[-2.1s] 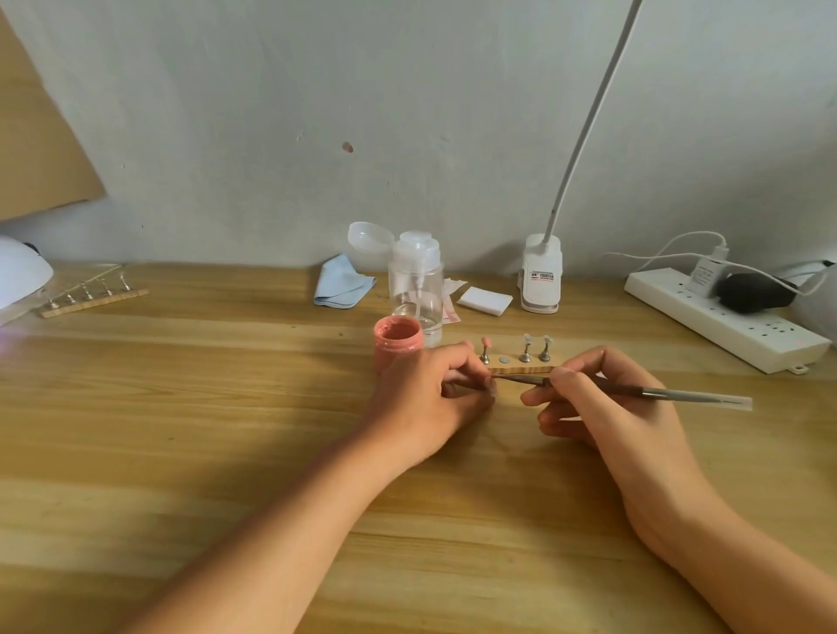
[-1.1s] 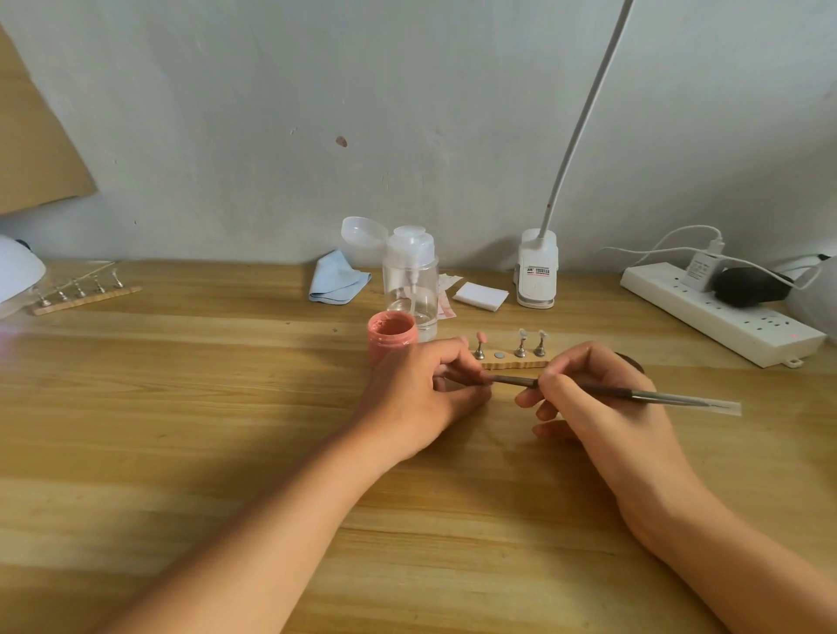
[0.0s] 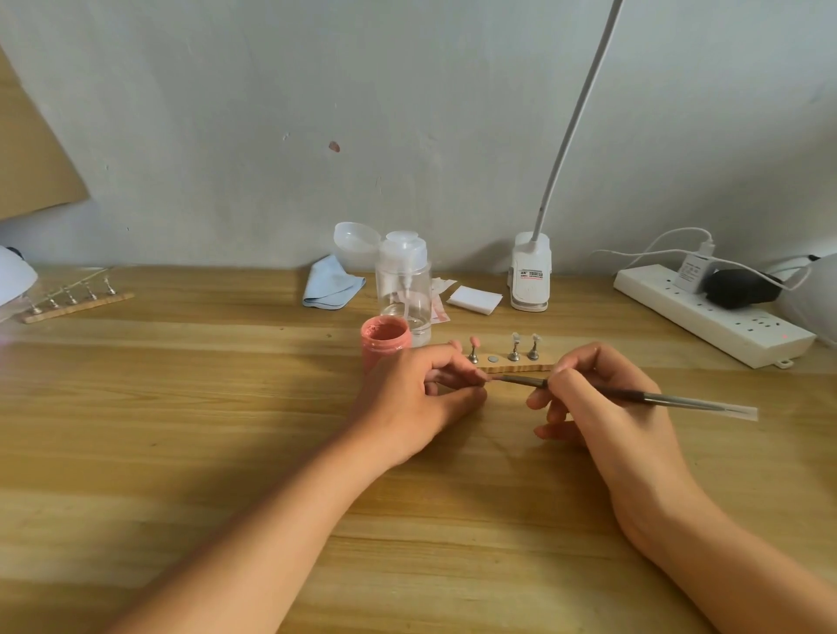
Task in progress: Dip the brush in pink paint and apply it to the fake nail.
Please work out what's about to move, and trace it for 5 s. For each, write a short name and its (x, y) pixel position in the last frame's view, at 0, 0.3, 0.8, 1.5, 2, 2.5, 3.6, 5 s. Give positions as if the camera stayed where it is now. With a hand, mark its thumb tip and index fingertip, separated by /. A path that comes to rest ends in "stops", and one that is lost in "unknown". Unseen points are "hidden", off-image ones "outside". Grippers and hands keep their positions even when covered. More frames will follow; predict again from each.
thin nail art brush: (625, 395) (624, 390) (619, 392) (619, 391) (624, 392) (624, 393) (577, 384) (586, 394)
fake nail on small metal stand: (480, 378) (480, 371) (480, 374) (480, 372) (479, 377) (479, 378) (491, 373) (483, 350)
left hand: (486, 395)/(489, 381) (485, 393)/(487, 375) (484, 393)/(488, 375) (485, 391)/(485, 379) (482, 388)/(485, 378) (481, 388)/(483, 379) (488, 376)/(499, 367) (484, 349)/(493, 341)
right hand: (547, 374)/(546, 381) (552, 367)/(551, 377) (544, 369)/(544, 379) (546, 369)/(545, 380) (547, 373)/(547, 382) (547, 372)/(545, 381) (514, 384)/(531, 356) (544, 337)/(563, 318)

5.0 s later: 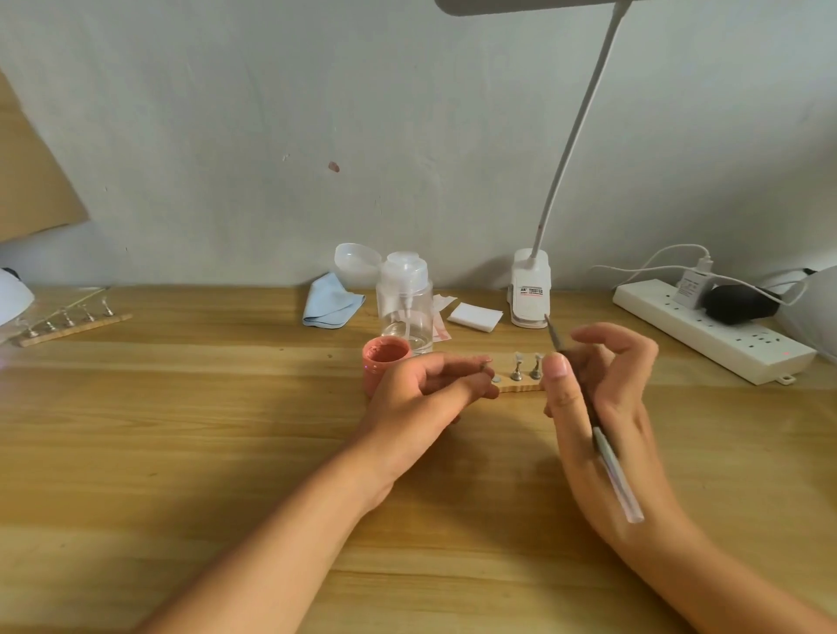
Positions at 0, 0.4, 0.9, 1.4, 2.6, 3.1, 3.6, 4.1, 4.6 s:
thin nail art brush: (592, 421) (599, 449) (590, 443) (596, 443) (586, 453) stops
left hand: (488, 372)/(496, 363) (480, 372)/(491, 374) (479, 371)/(493, 376) stops
right hand: (549, 363)/(568, 342) (527, 403)/(545, 403) (524, 399)/(539, 402) (527, 399)/(545, 401) (516, 414)/(535, 400) (521, 412)/(533, 398) (515, 416)/(525, 399) (516, 415)/(527, 399) (526, 412)/(535, 398)

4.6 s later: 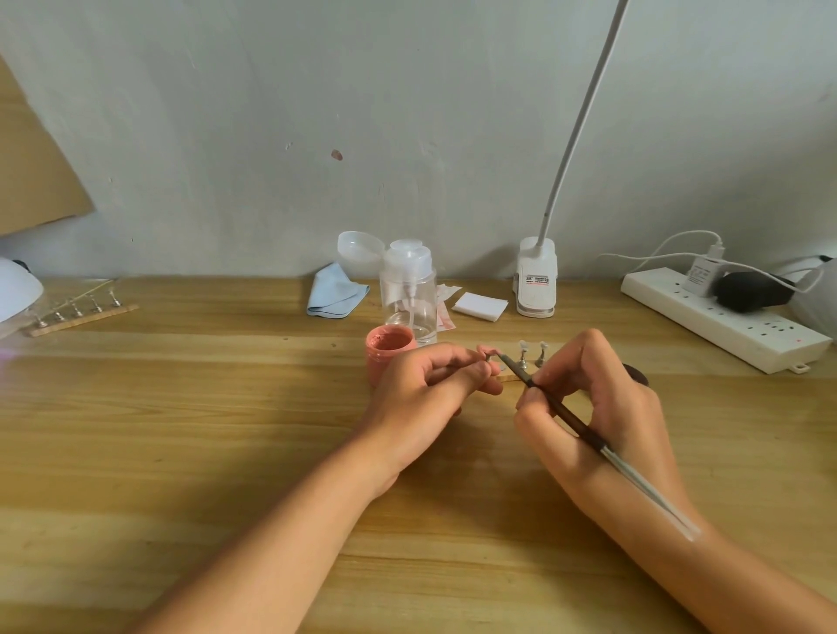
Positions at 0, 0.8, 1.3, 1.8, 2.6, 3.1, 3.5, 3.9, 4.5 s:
thin nail art brush: (595, 442) (591, 445) (599, 444) (571, 399) (562, 348) (537, 358) (556, 365) (547, 371) (570, 399)
fake nail on small metal stand: (488, 358) (486, 357) (488, 358) (497, 364) (506, 330) (497, 354) stops
fake nail on small metal stand: (523, 354) (523, 354) (523, 354) (523, 354) hidden hidden (525, 358) (524, 352) (521, 373)
left hand: (488, 359)/(501, 365) (486, 363)/(499, 358) (487, 365)/(498, 355) (502, 366)/(501, 354) (490, 367)/(476, 355) (468, 370)/(464, 369) (460, 366)/(455, 371) (458, 377)/(448, 361) (504, 396)/(529, 369)
right hand: (530, 399)/(540, 384) (525, 403)/(536, 386) (533, 400)/(541, 385) (510, 390)/(538, 351) (505, 336)/(534, 300) (497, 362)/(508, 324) (525, 366)/(532, 330) (522, 363)/(521, 329) (512, 391)/(543, 351)

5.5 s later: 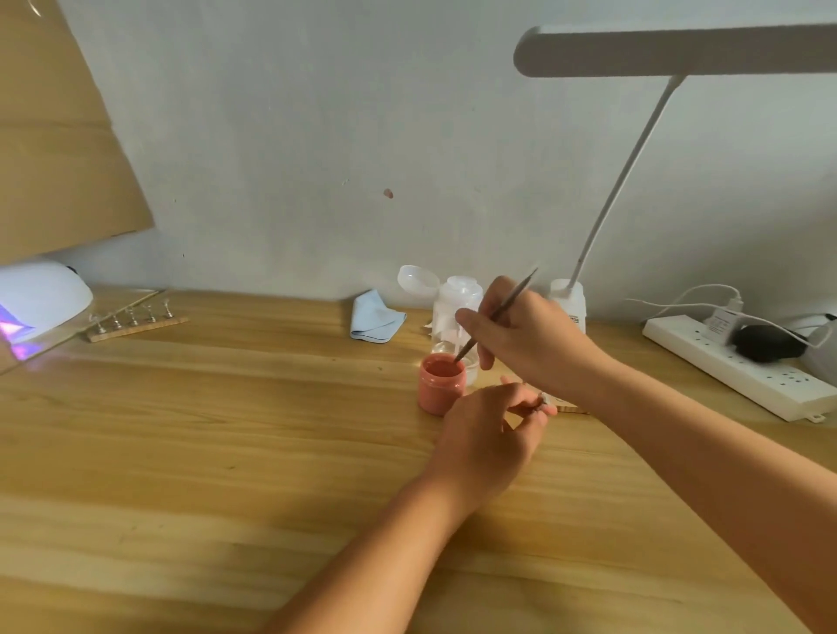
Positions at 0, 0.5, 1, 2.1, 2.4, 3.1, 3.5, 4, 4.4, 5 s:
thin nail art brush: (497, 314) (502, 313) (676, 436) (641, 401) (531, 309) (487, 331) (582, 322) (661, 437) (657, 437) (665, 429)
left hand: (545, 412)/(556, 406) (517, 400)/(537, 408) (531, 411)/(543, 407) (531, 405)/(544, 408) (532, 413)/(538, 413) (519, 408)/(523, 415) (533, 410)/(535, 407) stops
right hand: (462, 313)/(479, 341) (473, 302)/(486, 316) (602, 398)/(595, 406) (582, 376)/(574, 367) (501, 305)/(485, 324) (455, 339)/(473, 345) (562, 310)/(556, 316) (595, 411)/(594, 423) (593, 412)/(597, 422) (593, 407)/(583, 409)

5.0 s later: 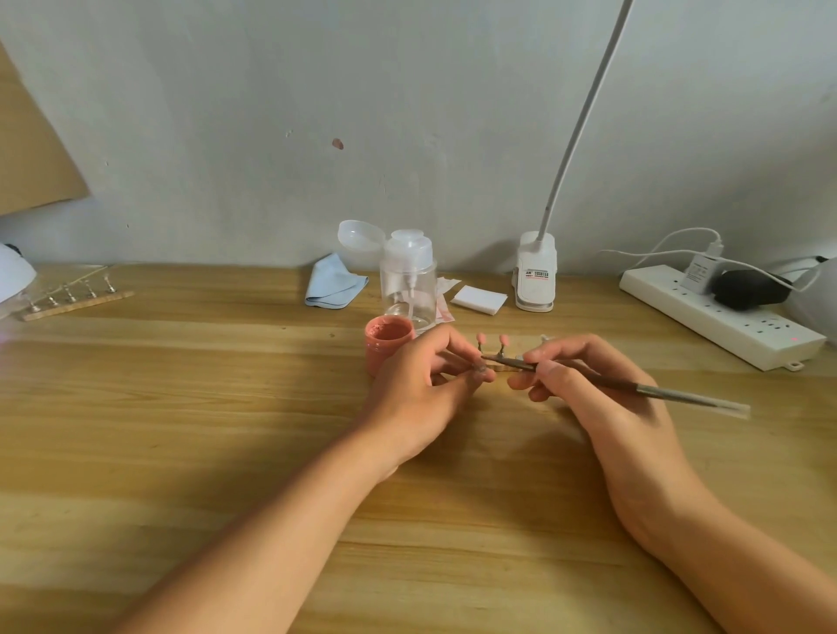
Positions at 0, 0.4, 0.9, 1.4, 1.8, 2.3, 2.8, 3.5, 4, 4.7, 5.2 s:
thin nail art brush: (615, 383) (611, 389) (623, 386) (613, 390) (630, 390) (617, 389) (527, 317) (529, 246) (617, 396) (617, 401) (624, 403)
right hand: (539, 363)/(529, 366) (536, 364)/(527, 365) (545, 359)/(538, 370) (538, 361)/(529, 366) (547, 364)/(539, 359) (537, 364)/(535, 366) (468, 313)/(442, 303) (493, 249)/(483, 256) (545, 365)/(542, 377) (541, 372)/(539, 374) (546, 371)/(546, 379)

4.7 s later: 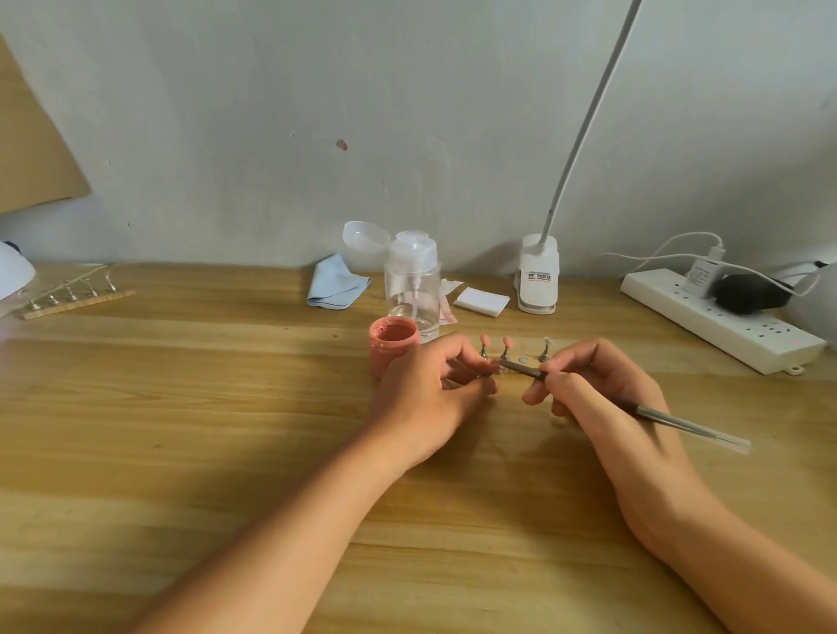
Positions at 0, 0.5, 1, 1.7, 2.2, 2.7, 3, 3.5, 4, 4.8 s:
thin nail art brush: (623, 404) (630, 406) (642, 404) (629, 401) (633, 401) (639, 404) (637, 403) (640, 404) (642, 404) (663, 403)
right hand: (546, 375)/(545, 376) (551, 373)/(551, 381) (568, 374)/(563, 384) (557, 367)/(548, 375) (563, 363)/(553, 376) (562, 367)/(553, 378) (561, 367)/(554, 378) (560, 367)/(553, 380) (565, 369)/(557, 381) (584, 366)/(579, 378)

